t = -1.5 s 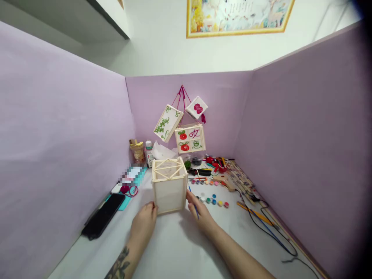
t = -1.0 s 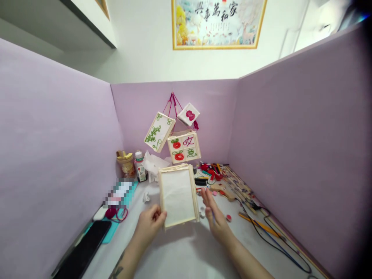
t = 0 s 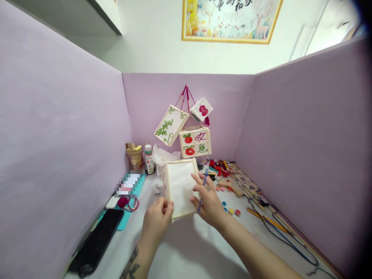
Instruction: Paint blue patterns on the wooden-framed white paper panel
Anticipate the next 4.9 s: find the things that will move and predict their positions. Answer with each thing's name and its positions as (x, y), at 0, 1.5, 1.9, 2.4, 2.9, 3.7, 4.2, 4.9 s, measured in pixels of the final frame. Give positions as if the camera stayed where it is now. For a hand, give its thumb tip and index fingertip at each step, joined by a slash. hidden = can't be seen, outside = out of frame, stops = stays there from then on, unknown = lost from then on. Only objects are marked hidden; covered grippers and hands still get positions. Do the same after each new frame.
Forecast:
thin blue paintbrush: (203, 190) (242, 200) stops
right hand: (191, 197)/(191, 192) (238, 198)/(233, 200) (232, 201)/(230, 201) stops

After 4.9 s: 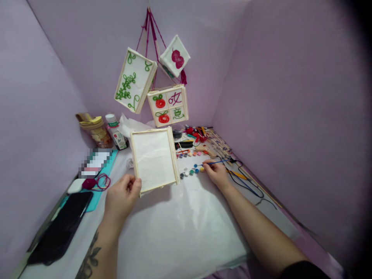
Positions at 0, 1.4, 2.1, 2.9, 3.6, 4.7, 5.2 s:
wooden-framed white paper lantern: (154, 160) (155, 161) (155, 161) (156, 161) (151, 166) stops
thin blue paintbrush: (214, 163) (214, 161) (212, 160) (215, 160) (192, 135) (169, 142) (165, 143)
left hand: (138, 180)/(135, 186) (138, 180)/(135, 188) (139, 180)/(135, 187) (139, 181)/(135, 189) (138, 185)/(133, 195) (140, 187)/(132, 197) (141, 187)/(132, 197)
right hand: (204, 164)/(202, 164) (203, 162)/(203, 164) (203, 163)/(202, 163) (209, 160)/(209, 160) (189, 133)/(184, 132) (151, 144)/(152, 144) (148, 146)/(148, 146)

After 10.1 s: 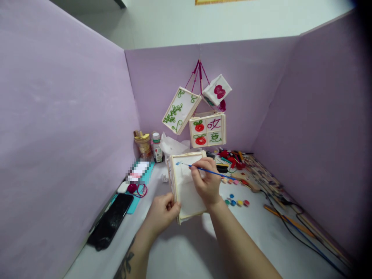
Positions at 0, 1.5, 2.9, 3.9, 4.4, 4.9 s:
thin blue paintbrush: (209, 171) (248, 171) (269, 184) (209, 169) (211, 170) (207, 170)
right hand: (193, 167)/(191, 168) (223, 162)/(222, 160) (251, 182)/(247, 182) (191, 165)/(189, 165) (192, 165)/(189, 164) (191, 167)/(188, 167)

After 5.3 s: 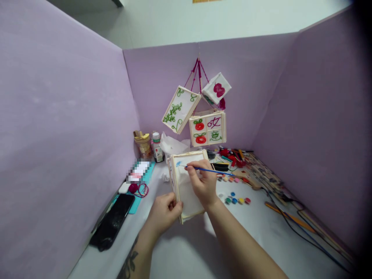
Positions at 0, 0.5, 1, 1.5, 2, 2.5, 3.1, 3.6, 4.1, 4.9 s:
thin blue paintbrush: (208, 170) (209, 170) (207, 170) (206, 172) (208, 172) (207, 172) (289, 165) (247, 190) (240, 192) (223, 164)
right hand: (190, 166)/(187, 166) (191, 166)/(188, 165) (191, 166)/(188, 164) (190, 168)/(186, 169) (191, 167)/(188, 166) (193, 166)/(189, 166) (258, 152)/(256, 150) (236, 192)/(236, 193) (231, 194)/(230, 197) (204, 159)/(203, 159)

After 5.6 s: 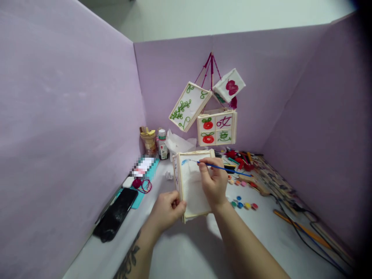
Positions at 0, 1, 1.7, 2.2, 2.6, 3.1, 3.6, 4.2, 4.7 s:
thin blue paintbrush: (221, 167) (217, 170) (218, 170) (220, 172) (220, 172) (275, 169) (272, 199) (260, 191) (263, 191)
right hand: (202, 163)/(199, 163) (197, 166)/(193, 164) (199, 164)/(197, 163) (200, 166)/(197, 165) (199, 167)/(197, 166) (244, 156)/(242, 155) (257, 199)/(254, 198) (250, 194)/(247, 194) (250, 191)/(248, 193)

